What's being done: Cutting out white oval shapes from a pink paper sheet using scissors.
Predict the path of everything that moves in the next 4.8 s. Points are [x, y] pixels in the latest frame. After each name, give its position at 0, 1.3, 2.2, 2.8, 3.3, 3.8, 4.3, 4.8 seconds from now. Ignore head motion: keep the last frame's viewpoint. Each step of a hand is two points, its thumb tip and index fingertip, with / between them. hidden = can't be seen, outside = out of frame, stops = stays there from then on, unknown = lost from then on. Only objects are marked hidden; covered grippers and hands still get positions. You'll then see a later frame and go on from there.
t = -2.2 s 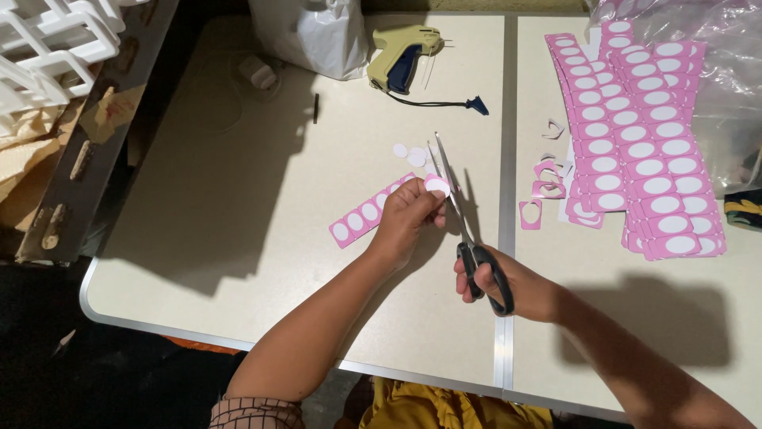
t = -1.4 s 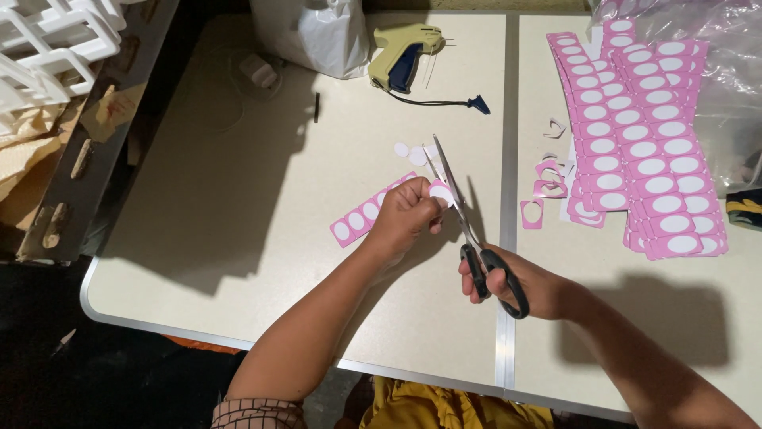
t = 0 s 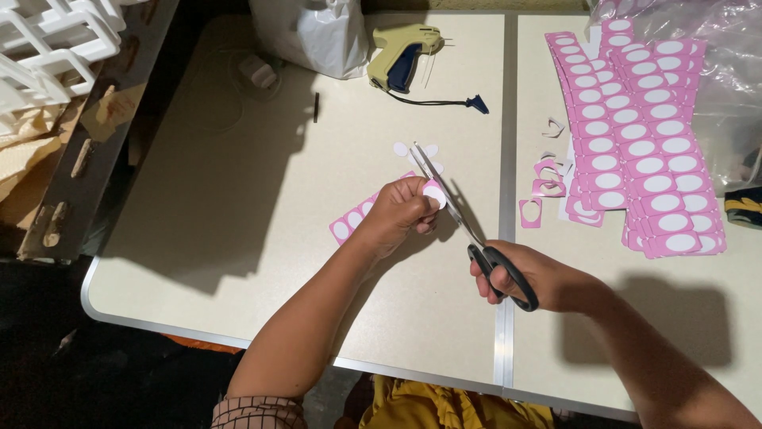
left hand: [437, 204]/[422, 206] [443, 203]/[433, 208] [436, 201]/[425, 205] [433, 204]/[420, 207] [441, 191]/[436, 198] [445, 205]/[433, 208] [443, 204]/[431, 207] [440, 204]/[427, 207]
right hand: [494, 270]/[478, 280] [489, 270]/[460, 275] [486, 269]/[462, 276] [491, 274]/[469, 279] [467, 272]/[463, 271] [489, 275]/[461, 273] [488, 274]/[462, 274] [487, 273]/[468, 277]

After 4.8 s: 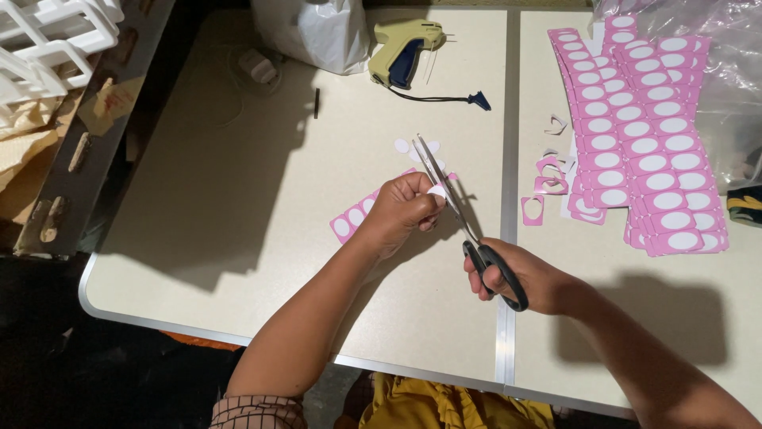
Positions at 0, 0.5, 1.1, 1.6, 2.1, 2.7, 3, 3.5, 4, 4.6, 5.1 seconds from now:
black-handled scissors: [466, 226] [464, 223] [467, 224] [468, 227] [468, 228] [469, 230] [472, 234] [474, 237] [479, 227] [479, 222] [480, 214]
left hand: [443, 201]/[429, 204] [442, 199]/[430, 204] [447, 195]/[438, 200] [450, 201]/[441, 206] [449, 202]/[438, 207] [445, 205]/[431, 208] [443, 211]/[429, 212] [441, 212]/[426, 215] [443, 207]/[435, 208] [448, 202]/[441, 198] [448, 197]/[455, 194]
right hand: [490, 271]/[470, 275] [485, 266]/[471, 271] [487, 267]/[463, 269] [496, 277]/[464, 268] [496, 276]/[464, 268] [502, 280]/[475, 280] [506, 280]/[486, 285] [495, 278]/[491, 283] [492, 271]/[501, 271] [490, 262]/[488, 274] [497, 256]/[490, 267]

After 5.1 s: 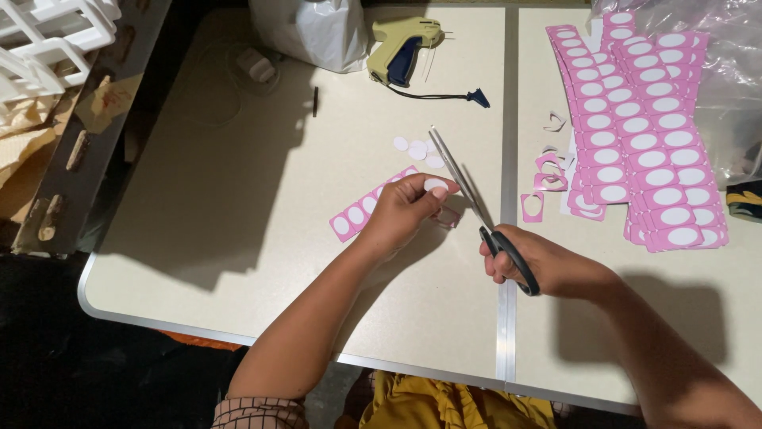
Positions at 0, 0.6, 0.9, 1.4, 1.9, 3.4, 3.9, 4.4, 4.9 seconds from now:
black-handled scissors: [479, 211] [478, 214] [474, 219] stops
white oval paper label: [436, 186] [443, 185] [443, 185] [443, 192] stops
left hand: [446, 193]/[453, 190] [446, 191]/[440, 173] [452, 192]/[446, 186] [447, 201]/[441, 196] [448, 204]/[444, 198] [442, 207]/[439, 202] stops
right hand: [496, 252]/[488, 264] [502, 252]/[488, 270] [502, 257]/[484, 272] [501, 265]/[482, 273] [503, 263]/[480, 273] [506, 272]/[489, 277] [497, 270]/[488, 274] [500, 271]/[490, 274] [494, 267]/[491, 271]

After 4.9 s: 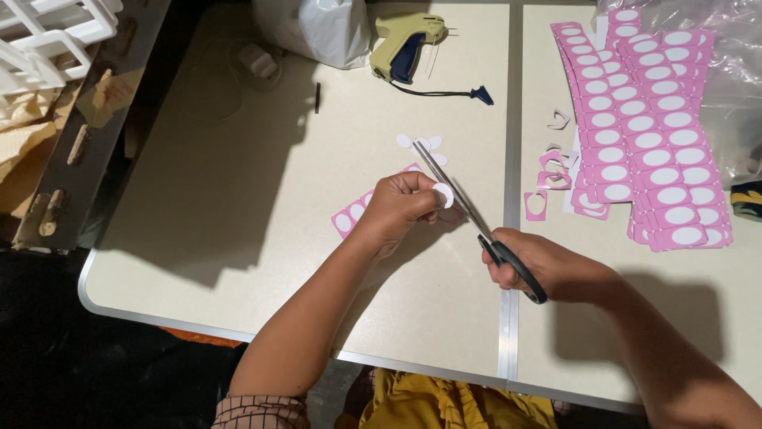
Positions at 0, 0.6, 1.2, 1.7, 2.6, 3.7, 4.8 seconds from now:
black-handled scissors: [475, 222] [475, 222] [519, 181] [515, 183] [566, 167] [535, 185] [494, 216]
white oval paper label: [443, 195] [439, 198] [410, 161] [439, 158] hidden hidden hidden
pink paper strip with white ovals: [368, 201] [368, 201] [368, 201] [368, 201] [368, 201] [421, 171] [438, 189]
left hand: [441, 202]/[439, 198] [439, 204]/[437, 199] [408, 160]/[412, 162] [426, 159]/[428, 148] [518, 209]/[513, 207] [425, 176]/[407, 144] [458, 197]/[445, 157]
right hand: [496, 266]/[493, 270] [494, 268]/[495, 269] [509, 202]/[513, 232] [515, 205]/[510, 224] [553, 196]/[543, 209] [537, 215]/[523, 226] [510, 253]/[502, 271]

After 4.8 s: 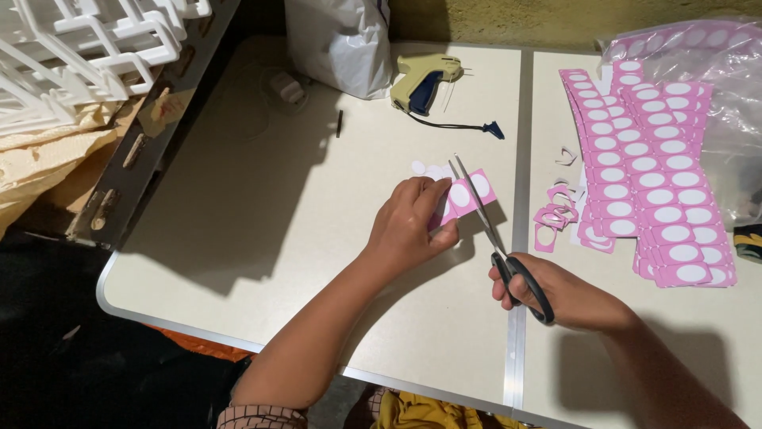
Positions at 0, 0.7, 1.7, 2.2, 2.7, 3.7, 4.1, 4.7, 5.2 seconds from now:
black-handled scissors: [493, 238] [491, 237] [494, 236] [493, 233] [492, 234] [505, 234] [550, 194] stops
pink paper strip with white ovals: [441, 206] [441, 207] [441, 206] [440, 205] [440, 205] [440, 215] [361, 233] [387, 230] [387, 230]
left hand: [459, 218]/[448, 179] [458, 221]/[448, 181] [459, 218]/[446, 181] [455, 217]/[445, 180] [454, 217]/[443, 181] [447, 232]/[440, 204] [444, 240]/[434, 212] [481, 192]/[485, 194] [479, 209]/[484, 210]
right hand: [507, 274]/[499, 292] [508, 274]/[498, 292] [506, 272]/[500, 292] [499, 267]/[504, 291] [499, 265]/[510, 290] [524, 263]/[520, 286] [550, 218]/[538, 239] [536, 218]/[537, 252] [538, 217]/[539, 251]

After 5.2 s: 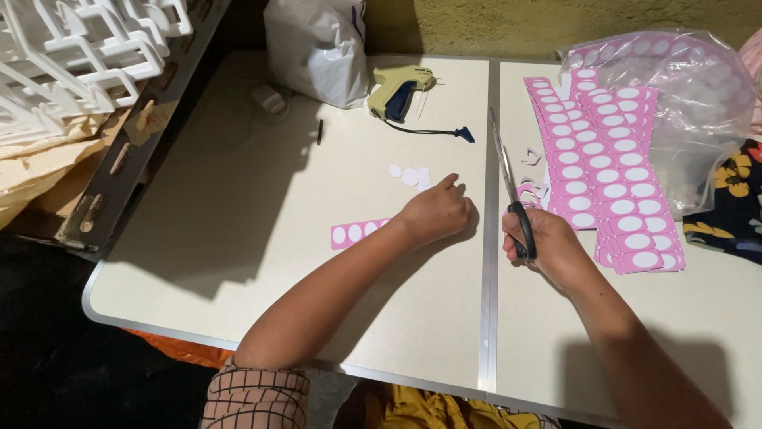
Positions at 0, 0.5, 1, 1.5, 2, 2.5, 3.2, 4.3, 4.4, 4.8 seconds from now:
black-handled scissors: [512, 191] [487, 203] [450, 222] stops
small pink paper rectangle with white oval: hidden [432, 170] [419, 177] [415, 180] [418, 182] [417, 179] [414, 178] stops
left hand: [450, 205]/[455, 205] [431, 176]/[431, 178] [420, 181]/[416, 190] [417, 185]/[415, 194] [418, 186]/[415, 195] [417, 185]/[413, 194] [416, 182]/[412, 191] [415, 180]/[406, 187] stops
right hand: [500, 206]/[503, 239] [491, 215]/[473, 239] [465, 255]/[440, 261] [460, 268]/[438, 263] [461, 266]/[438, 263] [457, 263]/[440, 264] [460, 260]/[447, 265] [464, 259]/[456, 270] stops

